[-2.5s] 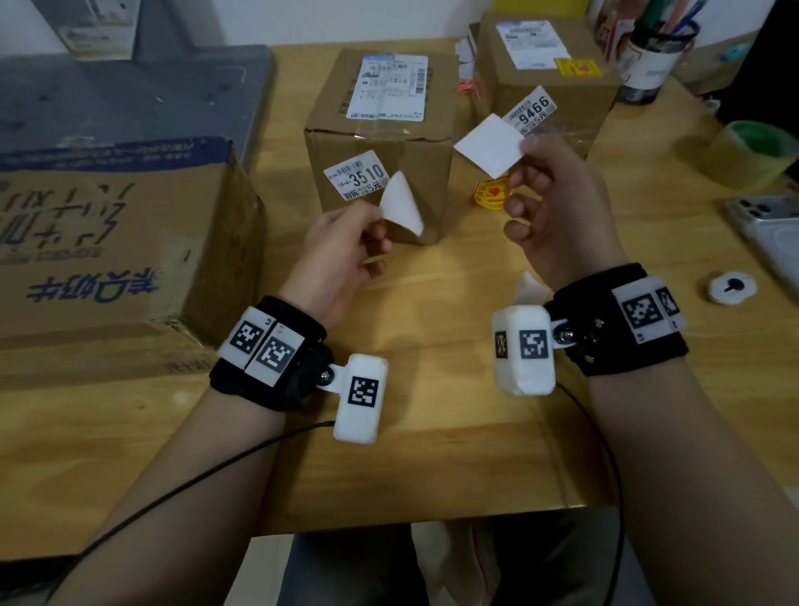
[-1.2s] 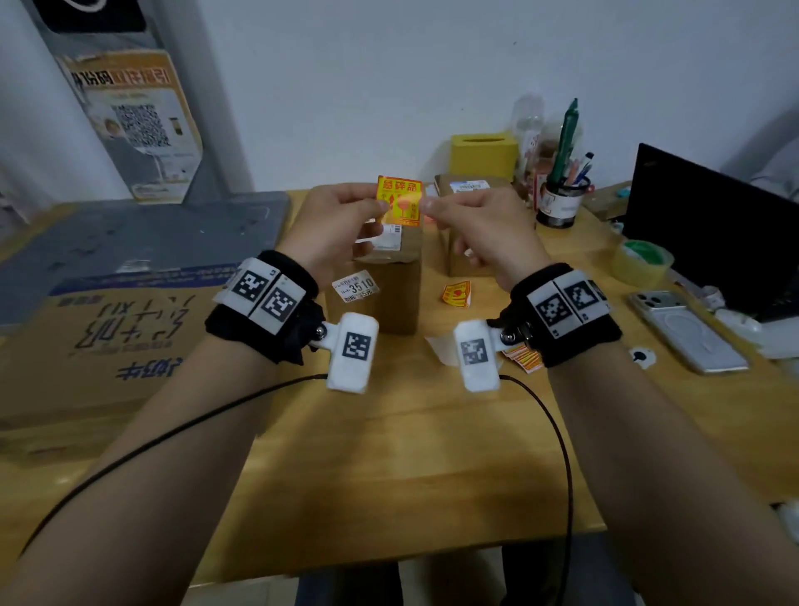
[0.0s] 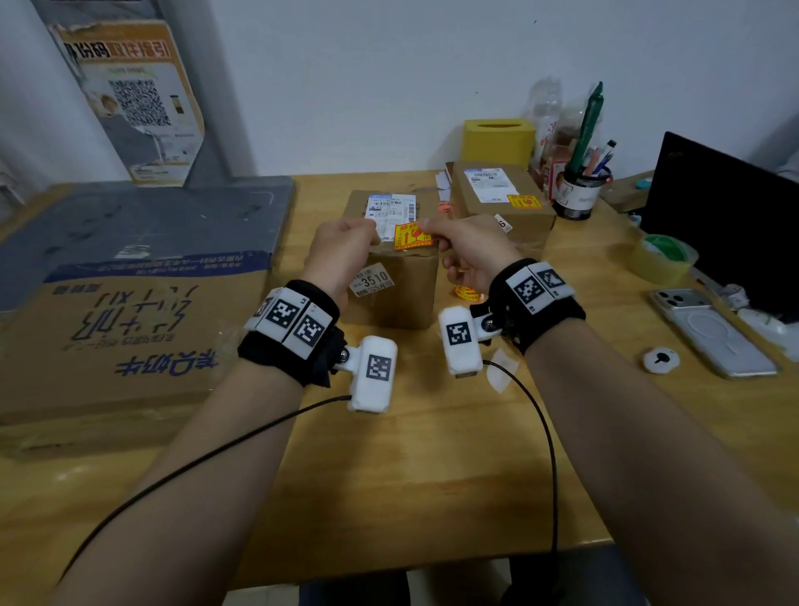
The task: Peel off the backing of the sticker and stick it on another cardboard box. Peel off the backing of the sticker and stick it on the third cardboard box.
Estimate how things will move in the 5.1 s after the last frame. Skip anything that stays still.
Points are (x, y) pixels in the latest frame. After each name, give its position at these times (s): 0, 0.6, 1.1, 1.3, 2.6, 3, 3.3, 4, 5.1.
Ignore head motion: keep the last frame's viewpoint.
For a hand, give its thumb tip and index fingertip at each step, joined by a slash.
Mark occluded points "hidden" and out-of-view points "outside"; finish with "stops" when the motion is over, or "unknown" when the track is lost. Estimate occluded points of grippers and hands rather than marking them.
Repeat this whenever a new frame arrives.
yellow and red fragile sticker: (413, 235) (412, 239) (414, 240) (413, 239) (415, 243) (414, 240) (418, 242) (432, 191) (432, 191)
small cardboard box labeled 3510: (395, 256) (395, 256) (395, 256) (395, 256) (395, 256) (395, 256) (395, 256) (393, 260) (409, 209)
left hand: (375, 229)/(381, 231) (392, 245)/(400, 227) (400, 240)/(390, 237) (400, 241)/(387, 236) (372, 246)/(385, 245) (374, 240)/(385, 245) (376, 237)/(386, 244) (377, 238)/(384, 239) (375, 237)/(394, 232)
right hand: (416, 222)/(430, 235) (419, 229)/(429, 236) (418, 233)/(431, 237) (416, 236)/(437, 233) (388, 225)/(418, 229) (390, 243)/(417, 236) (409, 226)/(440, 223) (422, 229)/(437, 223) (404, 237)/(393, 237)

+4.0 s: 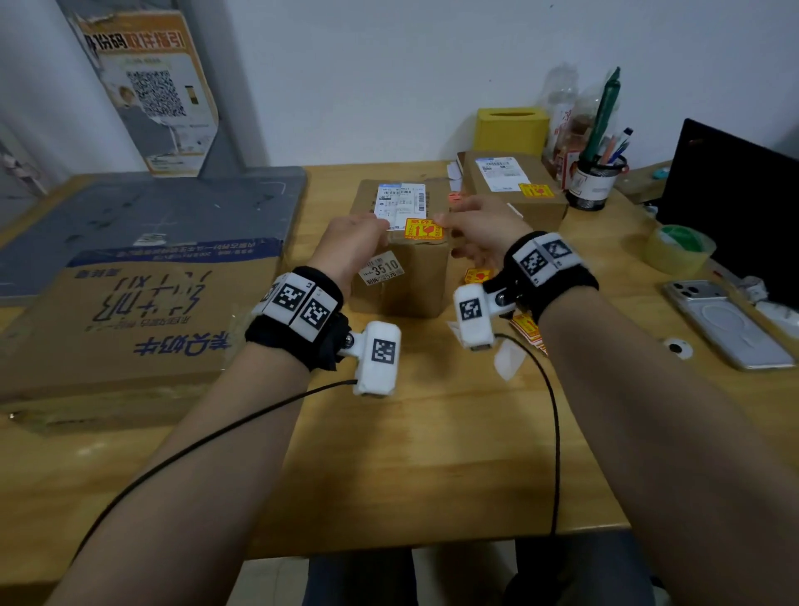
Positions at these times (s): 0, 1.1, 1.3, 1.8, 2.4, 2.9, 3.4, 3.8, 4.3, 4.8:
small cardboard box labeled 3510: (402, 247) (418, 194) stops
large cardboard box with blue print: (144, 319) (144, 319) (144, 319) (139, 324) (148, 330) (185, 341) (205, 332) (287, 314) (391, 295) (389, 295)
left hand: (387, 225)/(393, 226) (384, 224)/(403, 219) (327, 248)/(348, 234) (252, 313)/(258, 293) (266, 315)/(271, 290) (329, 293)/(341, 278) (182, 313)/(160, 316) (273, 306)/(265, 314) (372, 260)/(379, 270) (472, 254)/(472, 268)
right hand: (431, 217)/(447, 211) (414, 225)/(403, 226) (369, 256)/(360, 256) (254, 289)/(250, 270) (273, 295)/(266, 283) (337, 295)/(322, 305) (288, 312)/(297, 285) (368, 298)/(370, 288) (501, 275)/(498, 286) (520, 333)/(550, 332)

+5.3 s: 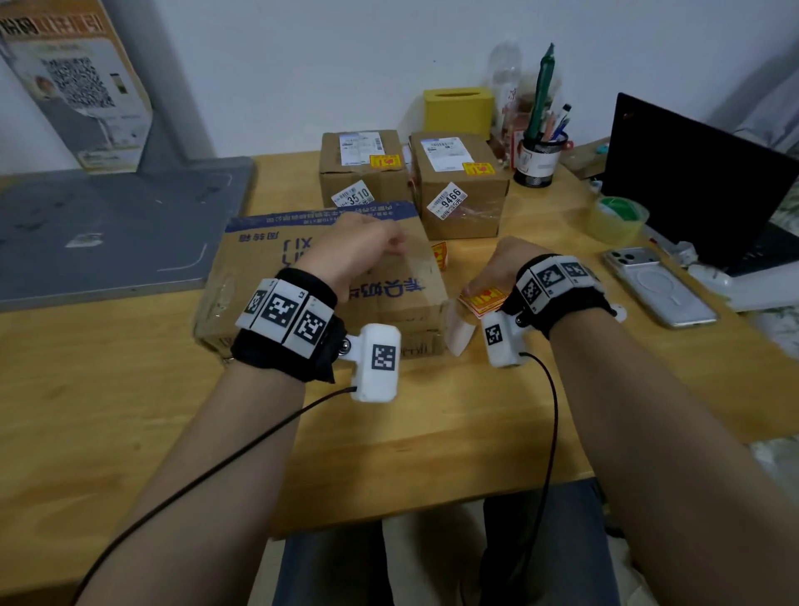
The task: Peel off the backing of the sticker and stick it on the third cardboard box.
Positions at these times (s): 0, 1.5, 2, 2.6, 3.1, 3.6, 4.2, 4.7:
yellow and red fragile sticker: (484, 300) (477, 257) (393, 189) (369, 195) (363, 200) (368, 195) stops
left hand: (407, 229)/(410, 240) (405, 232)/(411, 240) (355, 176)/(372, 188) (340, 196)/(356, 204) (333, 195)/(352, 202) (341, 193)/(351, 197) (346, 188)/(352, 198) (343, 185)/(352, 201)
right hand: (460, 294)/(494, 282) (478, 245)/(494, 251) (412, 179)/(409, 185) (388, 183)/(384, 190) (381, 190)/(376, 195) (387, 182)/(378, 189) stops

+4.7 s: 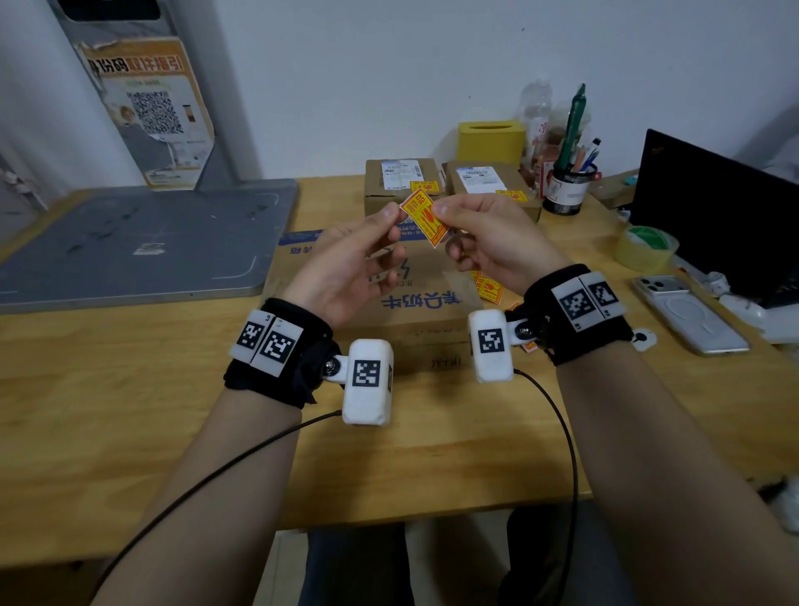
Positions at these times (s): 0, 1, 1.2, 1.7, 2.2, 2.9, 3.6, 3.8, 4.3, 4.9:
yellow and red fragile sticker: (424, 216) (428, 217) (428, 218) (421, 221) (420, 222) (408, 231) (402, 254) (408, 251) (508, 191) (502, 224)
white sticker backing paper: hidden hidden hidden hidden hidden hidden (399, 258) (403, 258) (411, 241) hidden
left hand: (398, 208)/(406, 221) (404, 212)/(411, 218) (402, 212)/(410, 222) (398, 215)/(405, 226) (398, 217)/(399, 232) (386, 230)/(385, 238) (399, 233)/(395, 242) (399, 238)/(392, 246) (397, 236)/(397, 240) (471, 227)/(481, 214)
right hand: (433, 208)/(425, 215) (433, 210)/(428, 214) (432, 210)/(426, 216) (428, 213)/(422, 219) (428, 211)/(420, 218) (420, 221)/(413, 227) (401, 217)/(401, 236) (414, 230)/(411, 246) (528, 199)/(527, 209) (529, 210)/(524, 227)

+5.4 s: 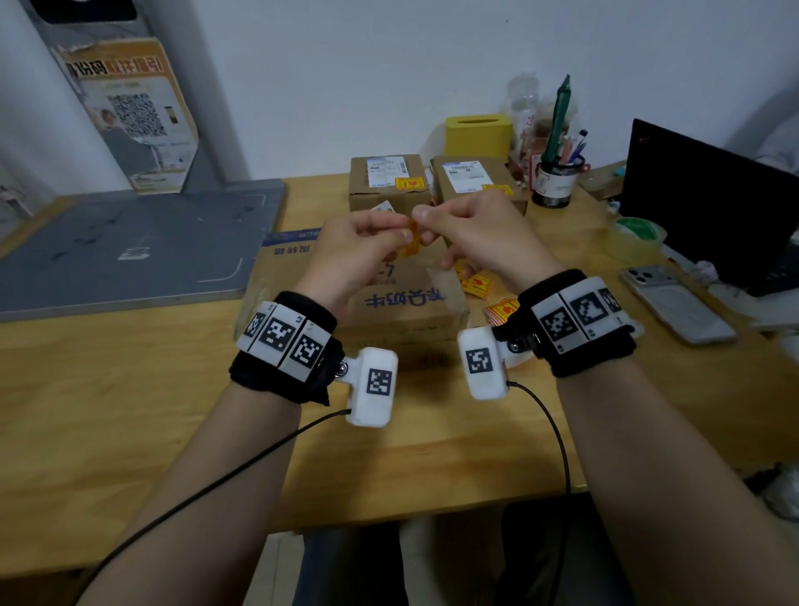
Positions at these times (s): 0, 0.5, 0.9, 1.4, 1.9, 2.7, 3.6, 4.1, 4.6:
yellow and red fragile sticker: (411, 241) (407, 250) (412, 281) (410, 294) (411, 296) stops
left hand: (407, 229)/(408, 219) (372, 232)/(386, 231) (372, 265)/(380, 258) (377, 272)/(386, 266) (368, 282)/(390, 271) (371, 294)/(398, 287) (371, 275)/(368, 263) (389, 281)/(395, 282) (392, 286)/(401, 287)
right hand: (417, 205)/(418, 232) (416, 237)/(425, 250) (419, 264)/(432, 280) (414, 281)/(426, 287) (414, 286)/(433, 293) (410, 294)/(428, 294) (391, 286)/(427, 248) (411, 285)/(425, 258) (425, 287)/(431, 257)

